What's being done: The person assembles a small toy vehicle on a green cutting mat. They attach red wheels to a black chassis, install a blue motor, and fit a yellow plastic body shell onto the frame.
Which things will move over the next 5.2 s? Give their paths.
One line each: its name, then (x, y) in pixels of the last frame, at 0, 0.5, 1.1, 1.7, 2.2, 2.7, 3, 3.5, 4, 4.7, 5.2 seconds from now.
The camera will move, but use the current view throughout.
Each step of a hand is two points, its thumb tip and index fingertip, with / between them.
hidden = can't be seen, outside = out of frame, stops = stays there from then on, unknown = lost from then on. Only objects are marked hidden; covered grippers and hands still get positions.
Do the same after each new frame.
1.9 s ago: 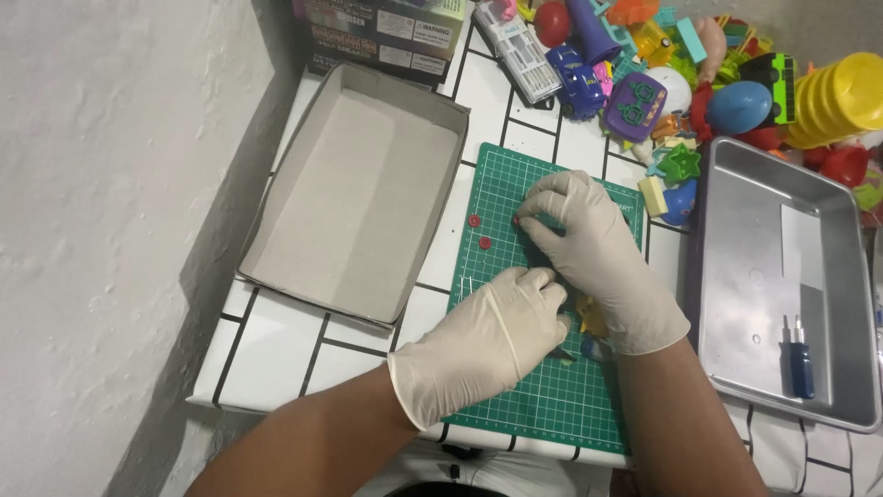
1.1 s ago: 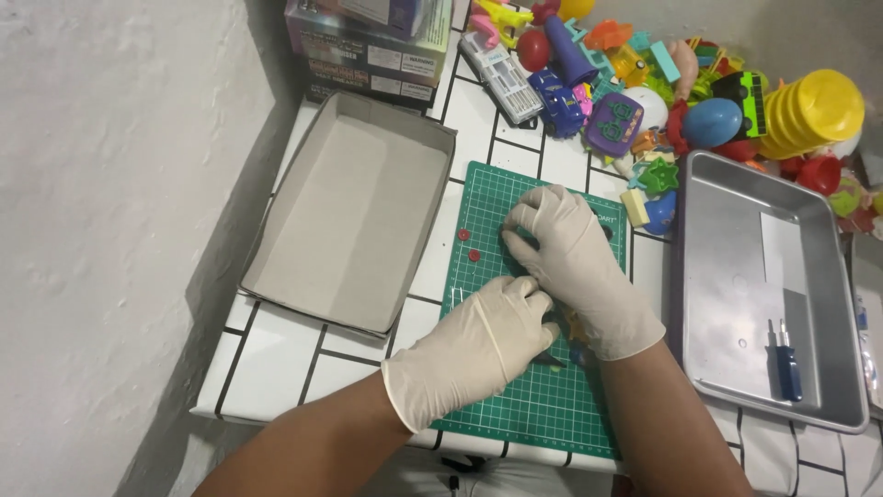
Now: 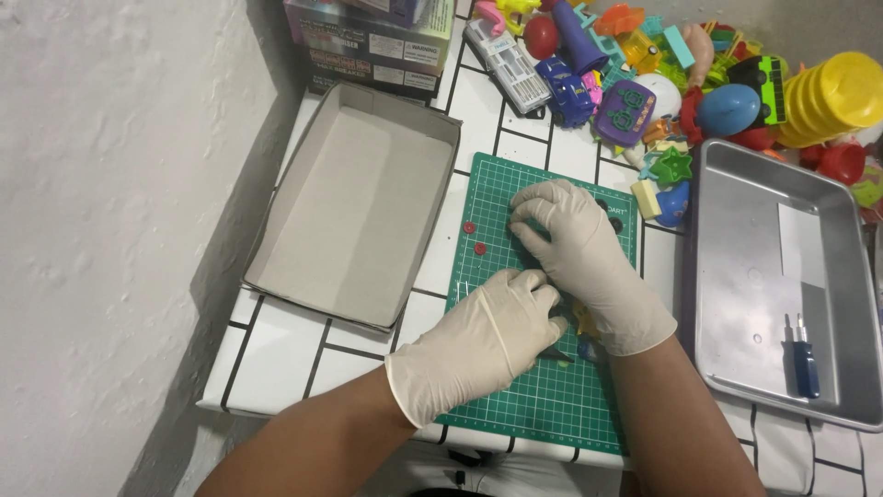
small red wheel: (479, 248) (479, 248) (479, 248) (479, 248) (479, 250) (481, 246) (516, 227) (603, 352) (560, 355) stops
left hand: (529, 350)/(544, 330) (525, 353)/(541, 334) (528, 352)/(543, 334) (525, 353)/(544, 333) (526, 353)/(545, 330) (532, 357)/(549, 331) (530, 356)/(552, 329) (524, 352)/(546, 327) (527, 351)/(540, 327) (527, 354)/(545, 326) (471, 266)/(472, 257)
right hand: (512, 224)/(516, 227) (516, 223)/(519, 224) (516, 227)/(520, 220) (518, 223)/(519, 224) (488, 253)/(479, 249) (488, 252)/(482, 246) (521, 220)/(510, 220) (605, 366)/(601, 340) (563, 361)/(564, 343) (556, 374)/(583, 357) (596, 358)/(616, 370)

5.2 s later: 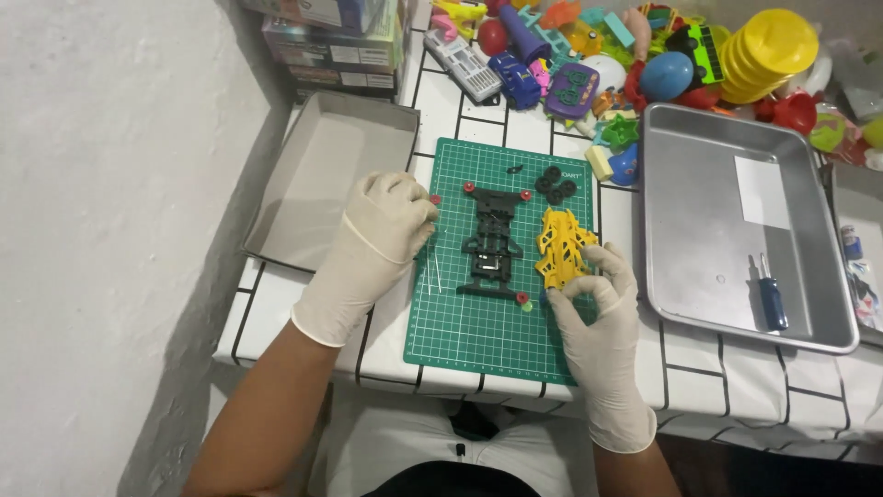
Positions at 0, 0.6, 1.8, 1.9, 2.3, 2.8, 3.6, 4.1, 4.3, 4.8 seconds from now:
left hand: (438, 227)/(437, 218) (434, 225)/(442, 231) (542, 370)/(553, 359) (539, 366)/(551, 357) (505, 323)/(510, 300) (496, 290)/(500, 251) (483, 273)/(496, 250) (483, 274)/(498, 266) stops
right hand: (550, 293)/(566, 299) (554, 294)/(566, 296) (556, 363)/(565, 363) (552, 362)/(560, 358) (550, 323)/(554, 321) (525, 292)/(526, 288) (529, 290)/(524, 285) (529, 292)/(524, 288) (533, 293)/(526, 290) (527, 296)/(524, 293)

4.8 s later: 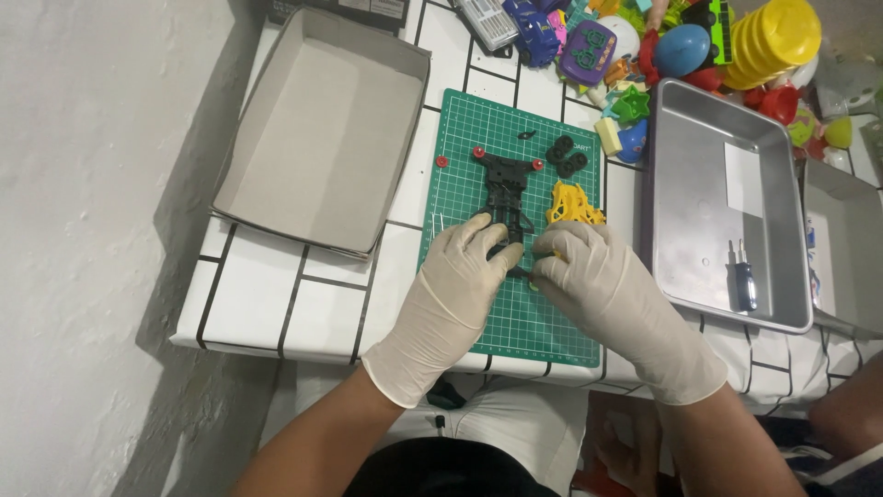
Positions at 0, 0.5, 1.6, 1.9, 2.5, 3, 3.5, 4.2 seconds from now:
left hand: (504, 259)/(519, 249) (511, 262)/(525, 234) (516, 263)/(533, 217) (514, 263)/(534, 223) (515, 267)/(537, 231) (514, 267)/(534, 233) (514, 273)/(534, 245) (507, 280)/(539, 249)
right hand: (539, 279)/(537, 275) (540, 277)/(541, 273) (544, 279)/(540, 271) (540, 278)/(539, 273) (539, 279)/(542, 275) (542, 281)/(544, 275) (538, 278)/(545, 277) (578, 216)/(579, 181)

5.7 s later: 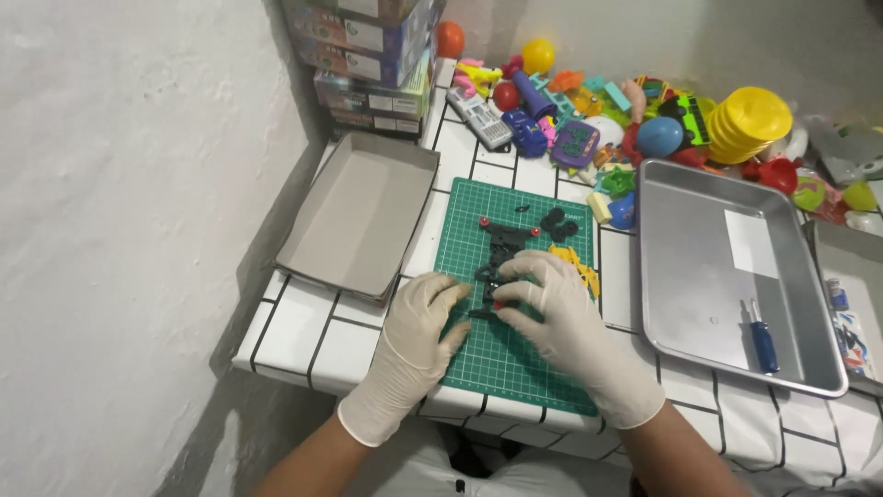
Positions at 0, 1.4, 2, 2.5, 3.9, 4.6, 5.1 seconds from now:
small red wheel: (498, 304) hidden (470, 312) (471, 313) hidden hidden hidden
blue and silver motor: (554, 325) (554, 325) (554, 325) (554, 325) (556, 353) (518, 333) (508, 265)
left hand: (472, 321)/(469, 289) (459, 317)/(459, 309) (454, 308)/(459, 292) (480, 328)/(476, 288) (479, 349)/(478, 311) (517, 337)/(511, 313) (488, 306)/(499, 248)
right hand: (496, 311)/(495, 299) (471, 313)/(465, 307) (479, 325)/(479, 307) (574, 334)/(594, 276) (551, 364)/(553, 347) (514, 353)/(517, 327) (514, 277)/(512, 257)

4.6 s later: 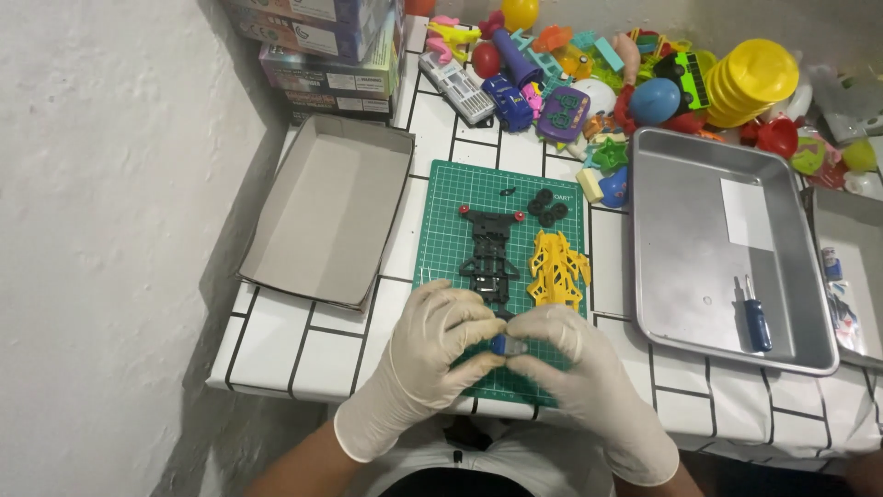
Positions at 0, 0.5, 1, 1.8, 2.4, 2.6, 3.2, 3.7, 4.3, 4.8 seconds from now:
blue and silver motor: (508, 345) (495, 264) (486, 279) (483, 279) (482, 281) (480, 283) (489, 282) stops
left hand: (507, 353)/(500, 327) (475, 306)/(484, 243) (476, 300)/(487, 255) (473, 295)/(482, 263) (467, 295)/(477, 265) (471, 294)/(481, 261) (473, 296)/(484, 262) (480, 292)/(489, 260) stops
right hand: (505, 362)/(507, 336) (501, 275)/(499, 253) (492, 289)/(484, 271) (494, 286)/(483, 275) (493, 286)/(487, 284) (491, 286)/(484, 282) (527, 256)/(513, 248) (505, 237)/(495, 213) (497, 236)/(489, 223) (497, 240)/(493, 223)

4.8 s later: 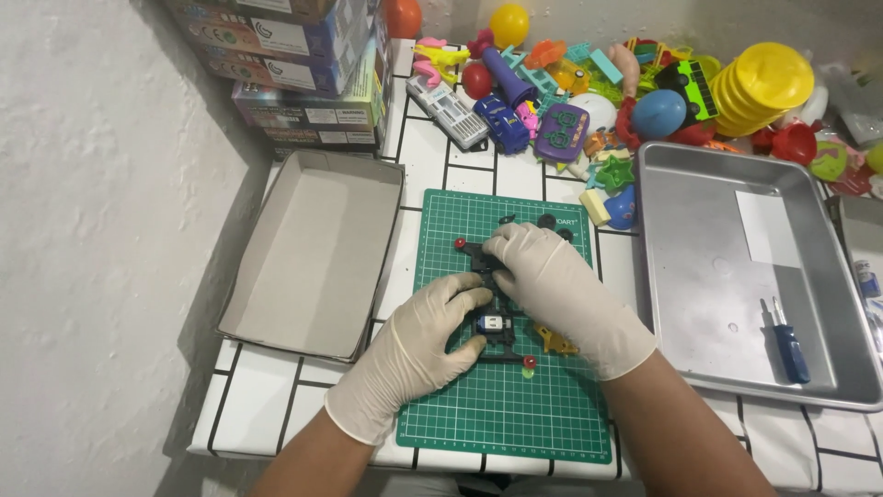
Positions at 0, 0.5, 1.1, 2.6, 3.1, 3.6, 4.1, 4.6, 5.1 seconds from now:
thin metal axle: hidden hidden hidden hidden hidden (431, 340) (430, 345) (444, 349) (521, 220)
left hand: (484, 339)/(490, 298) (447, 295)/(456, 263) (465, 299)/(473, 281) (441, 363)/(436, 331) (462, 290)/(459, 276) (430, 319)/(429, 309) (412, 316)/(425, 323) (418, 316)/(429, 323) (500, 225)/(507, 220)
right hand: (498, 275)/(493, 255) (514, 241)/(506, 217) (513, 264)/(506, 261) (581, 250)/(570, 237) (560, 257)/(552, 238) (555, 258)/(553, 238) (554, 258)/(556, 236) (554, 258)/(554, 237) (557, 232)/(549, 203)

